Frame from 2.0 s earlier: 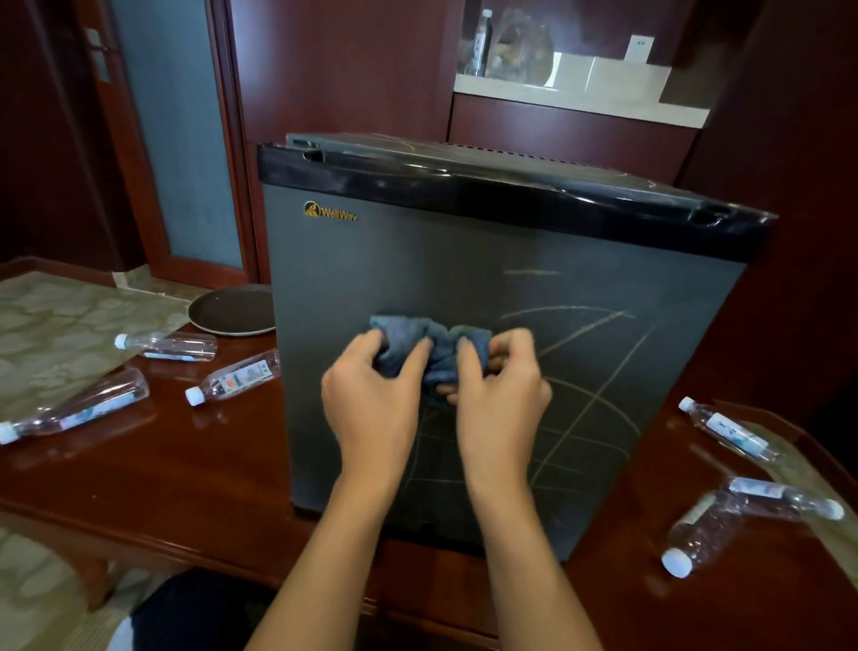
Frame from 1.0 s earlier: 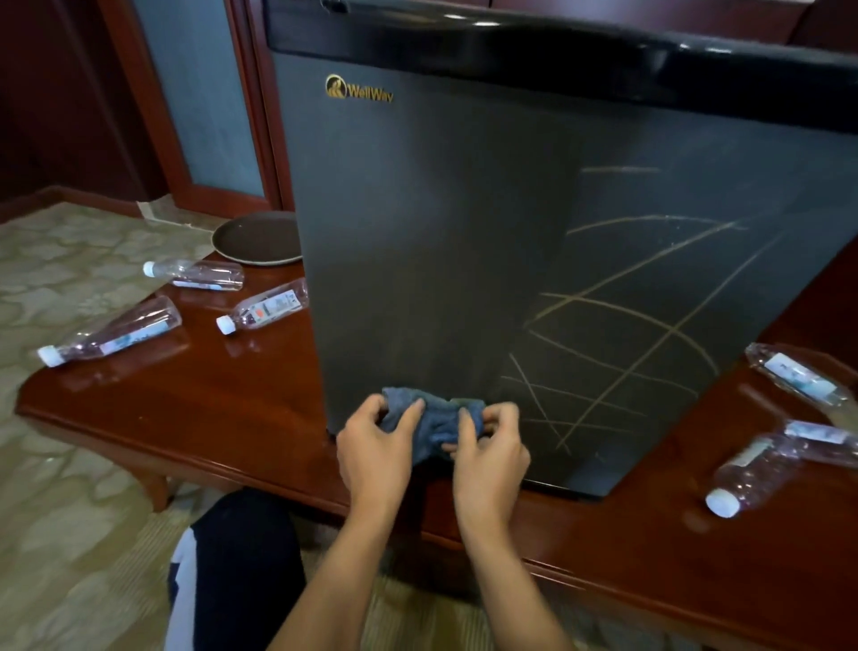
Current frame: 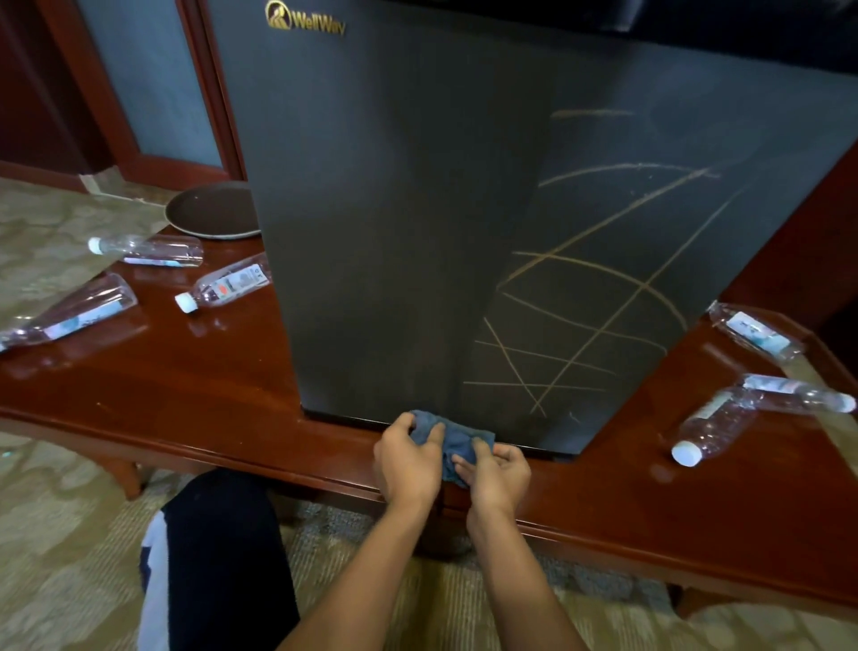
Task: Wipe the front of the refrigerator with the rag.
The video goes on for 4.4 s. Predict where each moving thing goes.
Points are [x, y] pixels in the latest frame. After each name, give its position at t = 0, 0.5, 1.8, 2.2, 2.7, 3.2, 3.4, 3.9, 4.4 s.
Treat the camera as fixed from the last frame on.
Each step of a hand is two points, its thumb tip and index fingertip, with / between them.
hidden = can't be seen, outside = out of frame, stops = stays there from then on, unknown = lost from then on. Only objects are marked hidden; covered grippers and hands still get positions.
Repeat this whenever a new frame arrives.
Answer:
blue cleaning rag: [452, 442] [468, 418] [528, 208] [523, 187] [565, 240] [679, 113] [623, 241] [753, 169] [786, 140]
left hand: [440, 422]/[428, 433] [450, 406]/[448, 417] [507, 178]/[484, 211] [497, 148]/[471, 193] [546, 207]/[511, 245] [657, 69]/[617, 114] [598, 212]/[566, 248] [726, 137]/[684, 184] [771, 82]/[702, 127]
right hand: [476, 443]/[483, 449] [500, 405]/[509, 414] [576, 200]/[588, 210] [578, 161]/[584, 173] [614, 225]/[622, 234] [756, 94]/[765, 111] [676, 228]/[686, 245] [811, 158]/[821, 181] outside

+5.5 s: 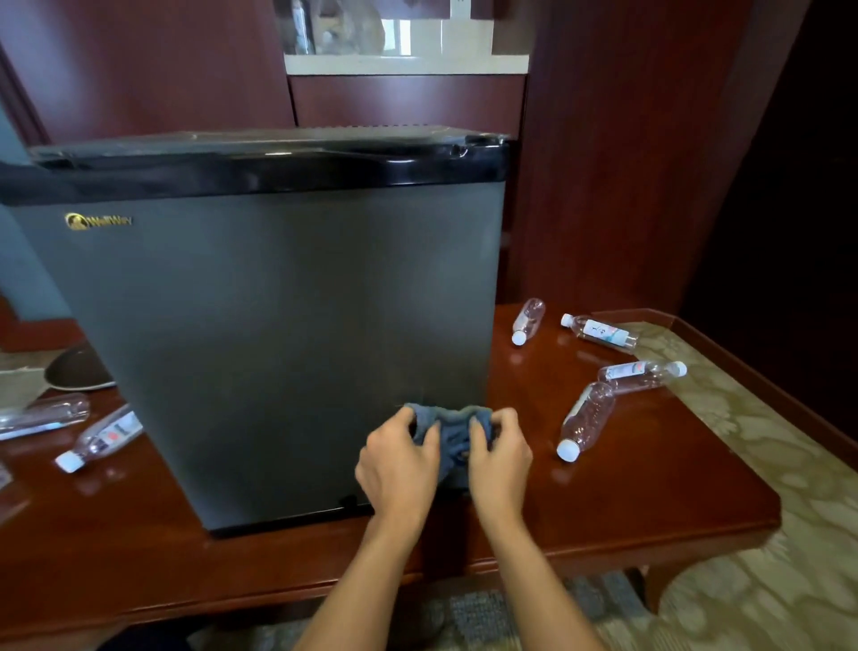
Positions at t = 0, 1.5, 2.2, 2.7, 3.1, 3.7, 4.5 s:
blue cleaning rag: [452, 438] [450, 504] [399, 375] [400, 458] [387, 268] [307, 477] [190, 364]
left hand: [435, 415]/[417, 430] [433, 493]/[428, 503] [374, 364]/[371, 381] [379, 436]/[377, 451] [354, 241]/[347, 266] [281, 472]/[281, 482] [158, 353]/[156, 371]
right hand: [478, 420]/[484, 432] [474, 488]/[480, 492] [431, 356]/[436, 357] [426, 440]/[431, 446] [422, 245]/[428, 254] [328, 458]/[335, 461] [227, 339]/[239, 338]

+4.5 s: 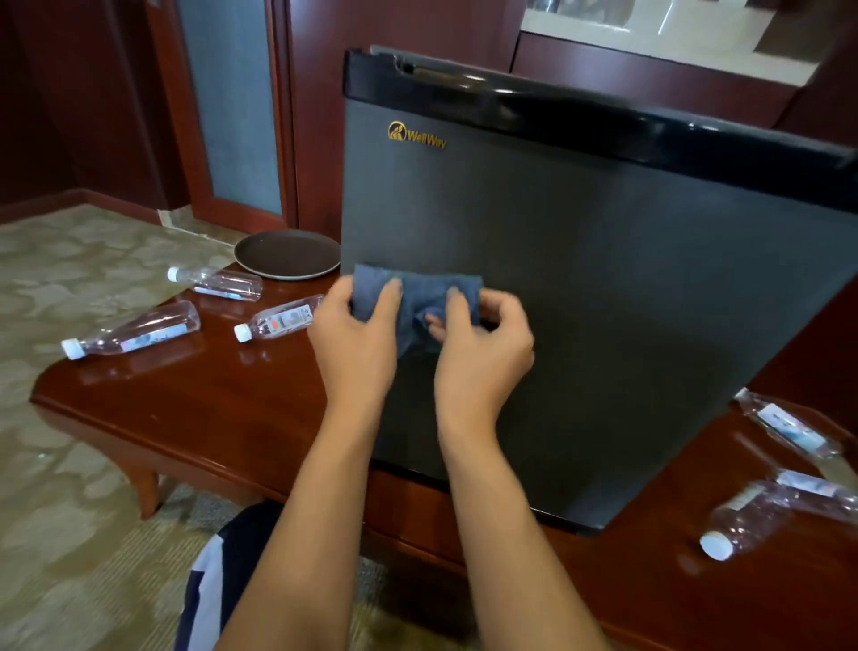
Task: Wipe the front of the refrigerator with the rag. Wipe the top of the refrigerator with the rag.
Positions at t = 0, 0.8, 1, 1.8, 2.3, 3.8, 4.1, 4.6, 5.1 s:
blue cleaning rag: [417, 303] [718, 224] [837, 267] [631, 269] [464, 200] [356, 18] [371, 35] [429, 64] [453, 67]
left hand: [393, 281]/[388, 298] [691, 179]/[658, 216] [820, 230]/[781, 255] [591, 236]/[593, 245] [420, 158]/[423, 152] [328, 19]/outside [340, 46]/[345, 30] [409, 56]/[404, 55] [421, 51]/[420, 56]
right hand: [458, 291]/[467, 294] [785, 211]/[789, 221] outside [691, 260]/[692, 262] [528, 191]/[534, 182] [428, 16]/outside [430, 21]/[455, 6] [473, 47]/[473, 48] [493, 39]/[487, 56]

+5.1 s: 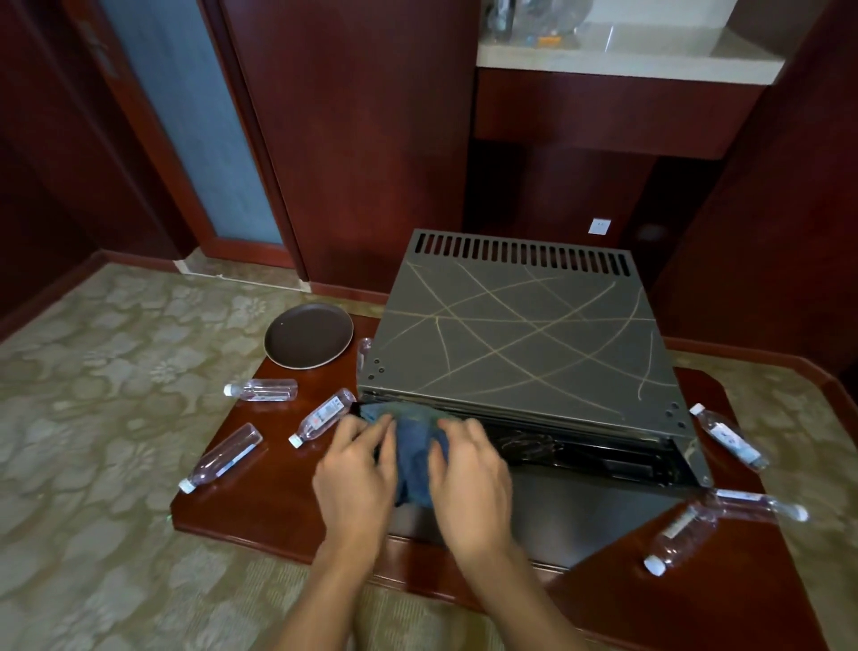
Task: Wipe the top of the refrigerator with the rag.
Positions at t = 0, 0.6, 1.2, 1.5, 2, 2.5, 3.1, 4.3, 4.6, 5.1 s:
blue cleaning rag: [413, 446] [451, 457] [443, 459] [481, 463] [470, 462] [529, 468] [620, 487] [687, 503] [685, 484] [686, 479]
left hand: [392, 429]/[392, 418] [427, 433]/[428, 434] [422, 431]/[420, 431] [458, 433]/[451, 443] [456, 448]/[451, 438] [507, 469]/[503, 424] [604, 484]/[605, 457] [670, 499]/[685, 474] [662, 459]/[672, 437] [659, 459]/[668, 432]
right hand: [433, 438]/[433, 420] [471, 449]/[471, 426] [460, 451]/[459, 432] [501, 449]/[499, 432] [493, 448]/[486, 426] [554, 464]/[547, 438] [657, 473]/[647, 465] [701, 491]/[699, 464] [699, 452]/[692, 435] [700, 445]/[693, 433]

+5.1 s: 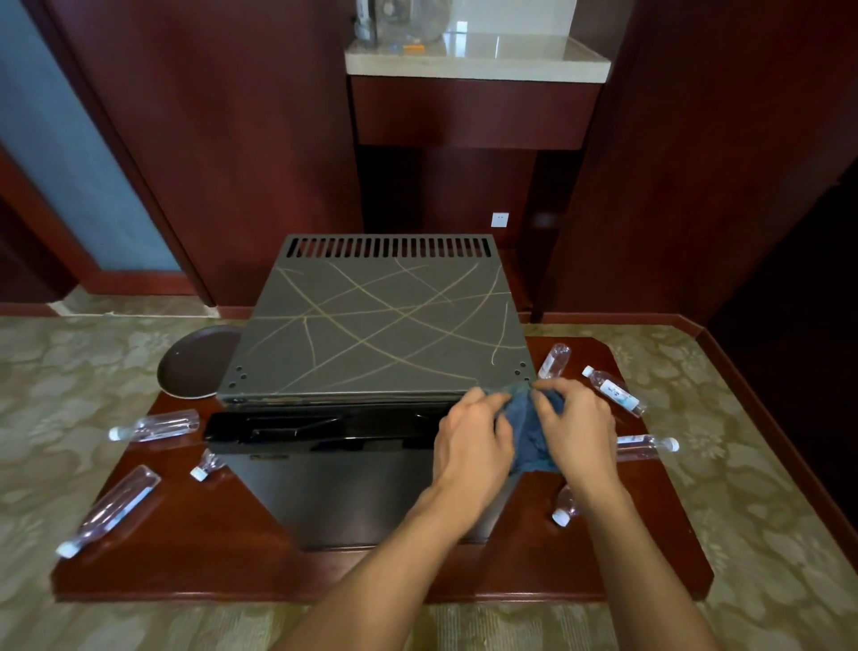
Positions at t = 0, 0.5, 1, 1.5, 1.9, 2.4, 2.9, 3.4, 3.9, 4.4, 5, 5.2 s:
blue cleaning rag: [527, 425] [304, 434] [239, 382] [243, 371] [251, 313] [250, 321] [255, 317] [277, 251] [279, 237] [281, 246] [316, 236] [309, 242]
left hand: [499, 411]/[508, 387] [270, 415]/[259, 388] [219, 378]/[204, 339] [233, 392]/[238, 367] [246, 323]/[257, 315] [247, 346]/[250, 335] [244, 338]/[257, 326] [277, 266]/[283, 255] [281, 252]/[286, 247] [278, 261]/[288, 249] [309, 240]/[315, 239] [303, 248]/[310, 244]
right hand: [537, 393]/[533, 384] [329, 398]/[325, 372] [263, 374]/[279, 342] [246, 380]/[253, 370] [262, 317]/[264, 323] [259, 322]/[266, 327] [263, 316]/[268, 325] [293, 254]/[294, 253] [293, 242]/[295, 240] [295, 248]/[294, 247] [327, 232]/[329, 230] [320, 239]/[322, 235]

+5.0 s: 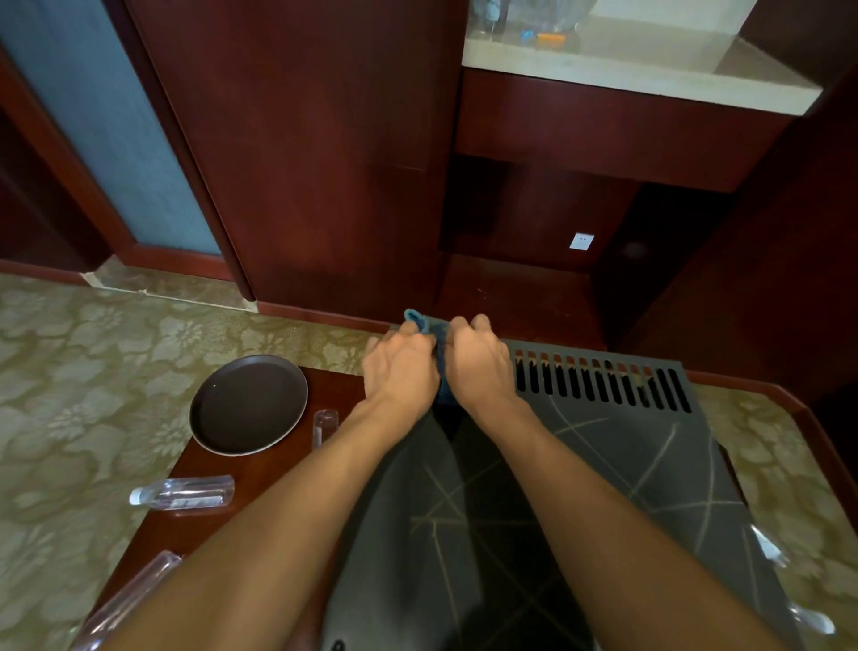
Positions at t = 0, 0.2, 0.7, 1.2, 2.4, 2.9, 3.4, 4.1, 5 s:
blue cleaning rag: [434, 342] [426, 354] [450, 344] [584, 348] [586, 344] [510, 329] [707, 377] [442, 334] [566, 370]
left hand: [425, 350]/[429, 341] [419, 365]/[424, 352] [446, 368]/[451, 349] [589, 383]/[589, 365] [577, 370]/[575, 354] [513, 352]/[513, 344] [692, 379]/[691, 378] [431, 349]/[437, 339] [566, 401]/[566, 381]
right hand: [454, 342]/[454, 335] [446, 356]/[447, 346] [471, 371]/[469, 348] [603, 375]/[603, 358] [598, 350]/[596, 343] [546, 340]/[536, 333] [718, 392]/[714, 388] [461, 337]/[457, 331] [589, 378]/[586, 390]

